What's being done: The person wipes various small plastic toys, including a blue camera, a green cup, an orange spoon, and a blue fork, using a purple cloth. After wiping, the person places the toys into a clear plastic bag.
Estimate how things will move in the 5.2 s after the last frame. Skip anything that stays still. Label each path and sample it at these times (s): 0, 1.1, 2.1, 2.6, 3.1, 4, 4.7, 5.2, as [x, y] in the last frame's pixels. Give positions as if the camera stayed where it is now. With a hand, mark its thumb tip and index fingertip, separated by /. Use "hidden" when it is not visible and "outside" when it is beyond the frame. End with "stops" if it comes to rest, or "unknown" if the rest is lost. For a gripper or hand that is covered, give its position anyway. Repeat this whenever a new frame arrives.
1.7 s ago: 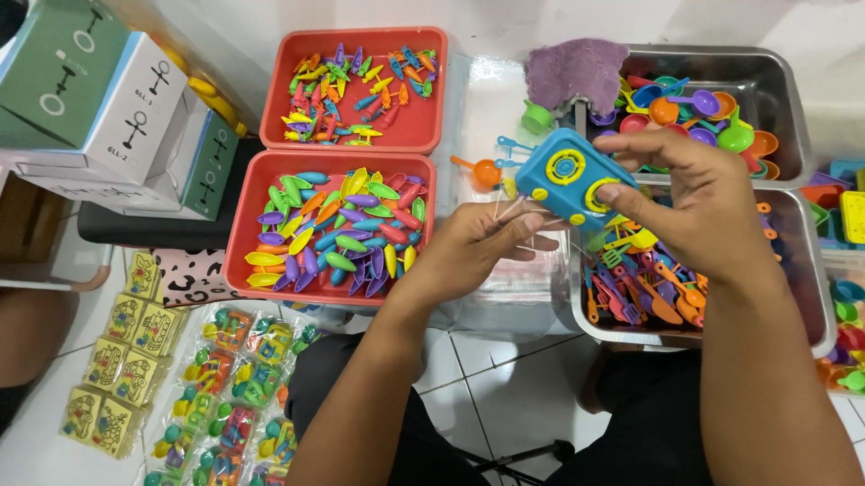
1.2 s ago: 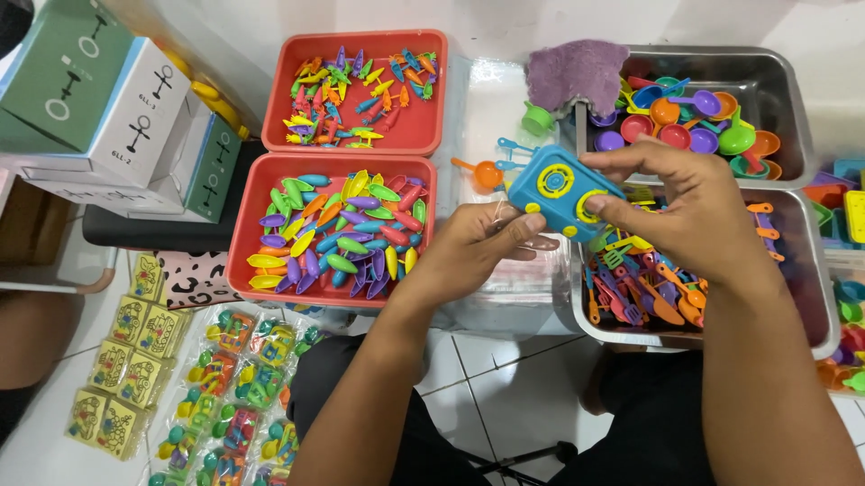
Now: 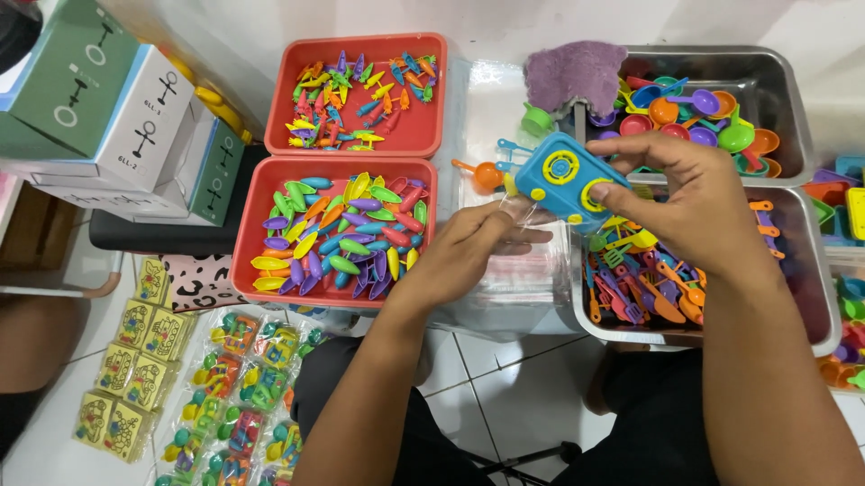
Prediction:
blue toy stove (camera-like) with yellow rings: [572, 182] [572, 188] [558, 214] [559, 218] [555, 227] [540, 243] [520, 245] [554, 221]
clear plastic bag: [535, 257] [544, 250] [544, 259] [547, 261] [546, 253] [538, 238] [520, 250] [576, 143]
left hand: [515, 216]/[545, 222] [533, 223]/[546, 215] [530, 223]/[549, 205] [532, 217]/[549, 187] [529, 209]/[548, 182] [525, 210]/[536, 164] [502, 192]/[513, 144] [532, 229]/[540, 218]
right hand: [598, 203]/[593, 151] [602, 205]/[594, 160] [579, 223]/[568, 185] [555, 244]/[549, 191] [543, 253]/[543, 204] [542, 258]/[532, 212] [556, 237]/[548, 198] [604, 206]/[602, 164]

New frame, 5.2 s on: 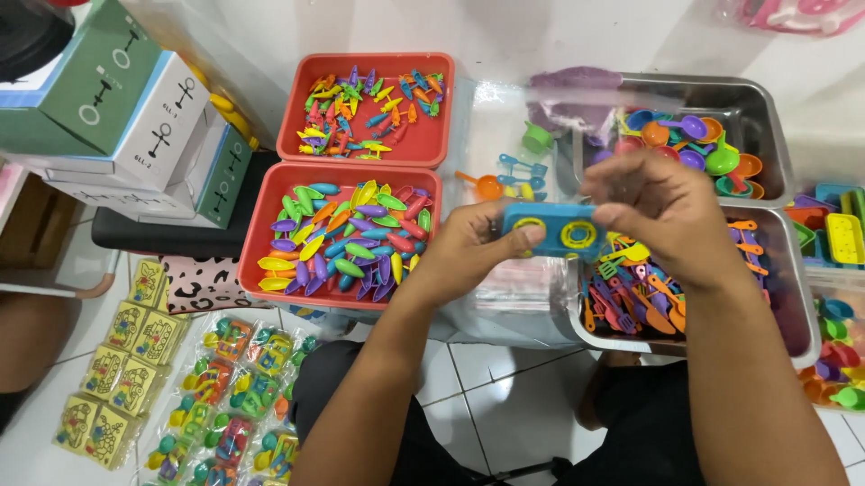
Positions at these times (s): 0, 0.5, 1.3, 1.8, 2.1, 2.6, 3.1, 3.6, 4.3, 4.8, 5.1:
blue toy stove (camera-like) with yellow rings: [553, 231] [549, 228] [539, 235] [553, 234] [550, 229] [549, 217] [533, 234] [525, 242] [521, 237] [517, 234] [545, 232]
clear plastic bag: [574, 159] [581, 155] [583, 150] [584, 152] [587, 150] [601, 153] [567, 135] [559, 141] [574, 151] [544, 139] [580, 122]
left hand: [532, 238]/[539, 228] [539, 224]/[554, 203] [529, 221]/[542, 205] [525, 225]/[541, 207] [528, 213]/[540, 200] [526, 215]/[547, 200] [516, 207]/[543, 197] [519, 206]/[541, 192] [526, 210]/[544, 197] [499, 190]/[529, 177] [527, 234]/[535, 191]
right hand: [599, 218]/[598, 179] [594, 219]/[594, 200] [593, 244]/[591, 216] [607, 210]/[605, 204] [602, 206]/[605, 202] [605, 207]/[606, 196] [578, 226]/[579, 209] [572, 229]/[570, 215] [550, 238]/[568, 220] [557, 240]/[548, 201] [594, 206]/[587, 196]

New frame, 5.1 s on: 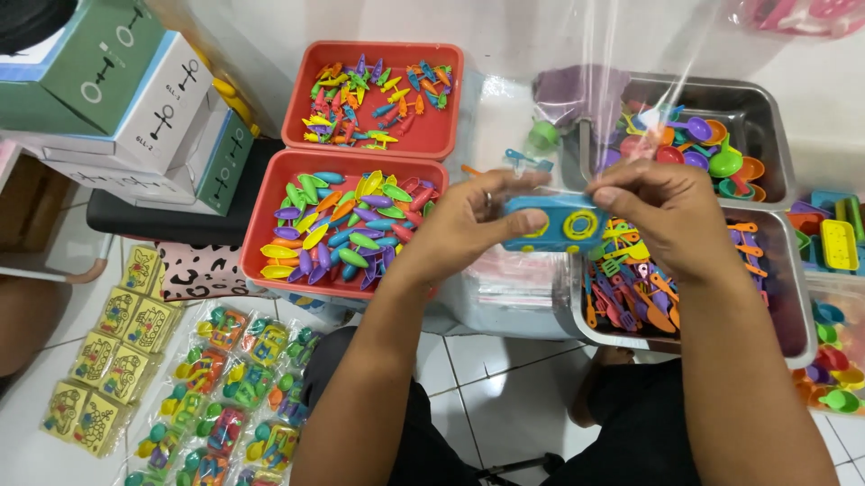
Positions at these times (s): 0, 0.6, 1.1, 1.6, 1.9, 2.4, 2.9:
blue toy stove (camera-like) with yellow rings: [554, 224] [545, 225] [544, 219] [539, 229] [545, 231] [518, 317] [493, 342]
clear plastic bag: [595, 115] [591, 114] [566, 111] [562, 146] [562, 156] [514, 230] [505, 267]
left hand: [538, 225]/[546, 182] [535, 215]/[549, 204] [532, 205]/[547, 194] [527, 200]/[541, 191] [530, 199]/[540, 186] [510, 178]/[515, 161] [500, 188]/[528, 184]
right hand: [603, 201]/[597, 190] [597, 205]/[591, 191] [588, 209]/[583, 197] [584, 207]/[580, 174] [588, 201]/[584, 171] [531, 327]/[519, 298] [539, 264]/[528, 253]

